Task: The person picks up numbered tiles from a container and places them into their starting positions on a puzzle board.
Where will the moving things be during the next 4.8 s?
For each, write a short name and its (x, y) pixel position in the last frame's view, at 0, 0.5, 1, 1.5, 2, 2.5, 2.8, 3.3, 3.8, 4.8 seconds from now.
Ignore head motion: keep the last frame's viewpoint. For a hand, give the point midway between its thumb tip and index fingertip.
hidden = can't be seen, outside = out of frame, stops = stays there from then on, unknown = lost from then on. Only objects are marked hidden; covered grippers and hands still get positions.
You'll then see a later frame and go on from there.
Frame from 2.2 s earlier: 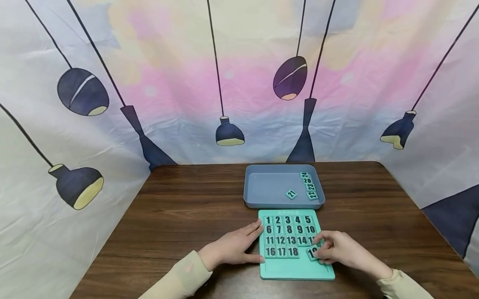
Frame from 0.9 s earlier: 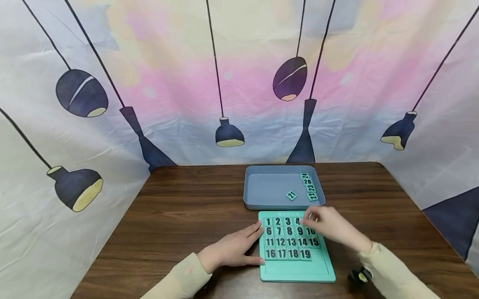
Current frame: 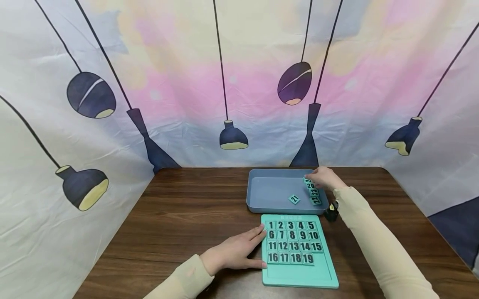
green number 20 tile: (311, 186) (311, 186) (305, 187) (301, 188) (299, 187) (300, 185) (304, 184) (311, 203) (327, 230) (321, 258)
right hand: (303, 178) (303, 175) (302, 184) (294, 191) (291, 190) (292, 187) (298, 185) (303, 203) (317, 231) (313, 262)

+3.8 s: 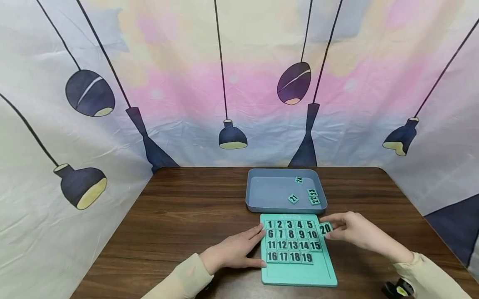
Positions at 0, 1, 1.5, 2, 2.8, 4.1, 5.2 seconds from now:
green number 20 tile: (326, 228) (320, 257) stops
right hand: (316, 230) (312, 261) (308, 256) (308, 256) (319, 200) (292, 172) (285, 198)

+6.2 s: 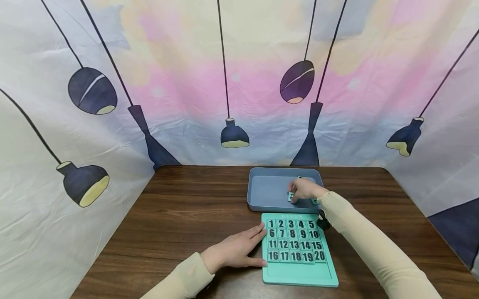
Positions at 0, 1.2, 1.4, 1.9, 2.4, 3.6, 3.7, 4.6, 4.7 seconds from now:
green number 21 tile: (292, 197) (288, 205) (292, 212) (288, 247) (283, 268) (275, 268) stops
right hand: (284, 199) (286, 200) (290, 207) (286, 242) (280, 265) (273, 265) (274, 258) (289, 173) (289, 167)

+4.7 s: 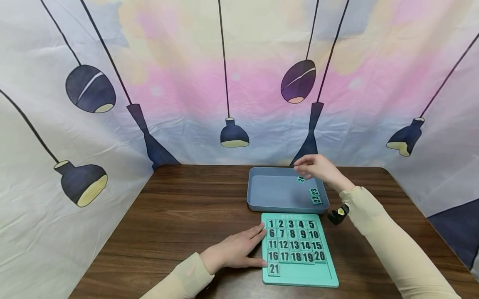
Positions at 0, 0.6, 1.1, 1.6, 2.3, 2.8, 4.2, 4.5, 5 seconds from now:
green number 24 tile: (301, 179) (301, 179) (301, 179) (301, 179) (300, 182) (297, 185) (296, 184) (294, 188) (298, 206)
right hand: (289, 167) (294, 156) (292, 165) (294, 173) (293, 181) (290, 184) (290, 182) (288, 186) (293, 204)

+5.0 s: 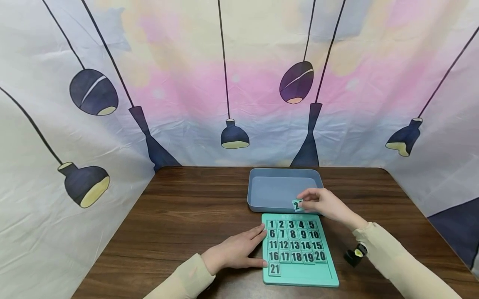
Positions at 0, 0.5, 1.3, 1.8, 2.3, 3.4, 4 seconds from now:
green number 24 tile: (298, 205) (304, 232) (305, 268) (300, 269) (292, 269) (286, 270) (286, 270)
right hand: (293, 203) (298, 231) (299, 271) (293, 272) (284, 274) (286, 262) (310, 195)

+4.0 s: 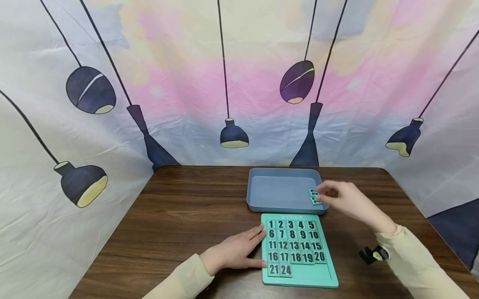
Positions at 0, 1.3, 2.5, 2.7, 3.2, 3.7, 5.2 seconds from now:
green number 23 tile: (314, 193) (313, 192) (311, 196) (310, 198) (310, 191) (308, 194) (323, 261)
right hand: (310, 196) (304, 193) (306, 203) (303, 204) (303, 190) (303, 190) (320, 258)

